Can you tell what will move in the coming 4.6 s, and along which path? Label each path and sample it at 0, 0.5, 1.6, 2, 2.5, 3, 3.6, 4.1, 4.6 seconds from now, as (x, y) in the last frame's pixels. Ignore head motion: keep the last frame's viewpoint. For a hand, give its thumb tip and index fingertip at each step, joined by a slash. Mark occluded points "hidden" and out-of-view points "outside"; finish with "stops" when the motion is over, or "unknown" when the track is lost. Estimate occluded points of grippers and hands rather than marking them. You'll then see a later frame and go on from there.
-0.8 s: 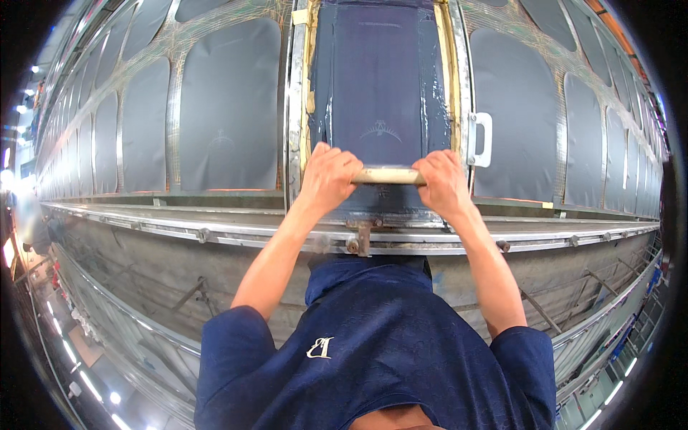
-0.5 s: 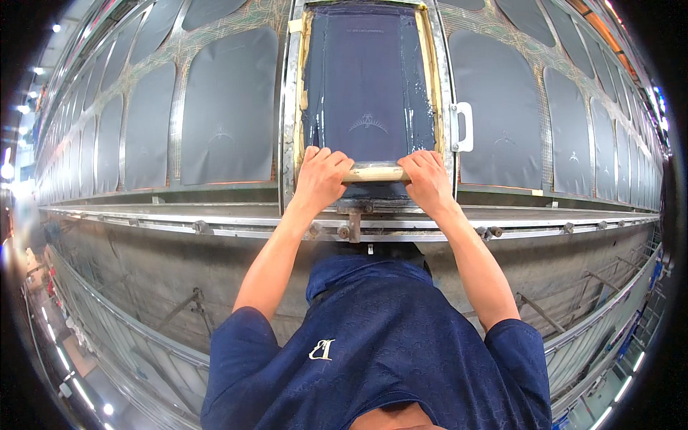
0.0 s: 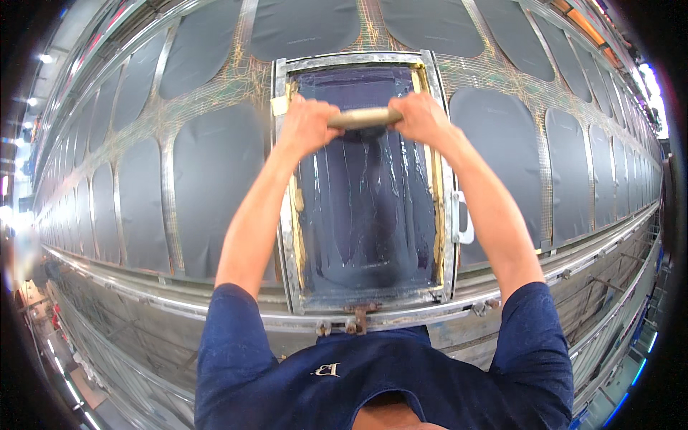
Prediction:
wooden-handled squeegee: (363, 118) (365, 84) (376, 269) (242, 266) (237, 294) (238, 217) (231, 88) (239, 132) (245, 256)
metal screen printing frame with white handle: (365, 183) (365, 183) (362, 174) (245, 177) (242, 182) (254, 185) stops
left hand: (341, 131)/(333, 122) (346, 96)/(340, 86) (340, 275)/(347, 266) (226, 273)/(223, 269) (212, 294)/(216, 289) (211, 222)/(215, 210) (215, 103)/(213, 94) (222, 148)/(220, 136) (226, 258)/(224, 252)
right hand: (398, 124)/(397, 116) (390, 91)/(394, 81) (467, 169)/(470, 171) (325, 180)/(332, 180) (321, 179)/(328, 180) (328, 191)/(338, 190) (243, 96)/(254, 75) (254, 140)/(263, 127) (271, 261)/(267, 251)

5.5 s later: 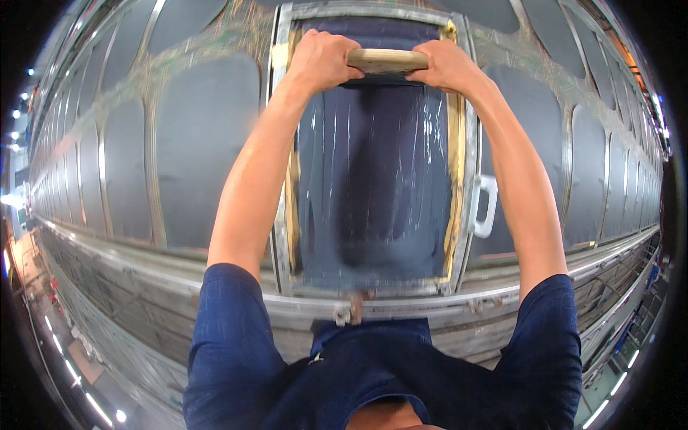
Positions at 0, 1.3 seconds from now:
wooden-handled squeegee: (387, 61) (252, 235)
metal screen printing frame with white handle: (371, 148) (261, 141)
left hand: (359, 75)/(353, 62) (225, 242)/(226, 235)
right hand: (409, 80)/(416, 68) (366, 141)/(370, 148)

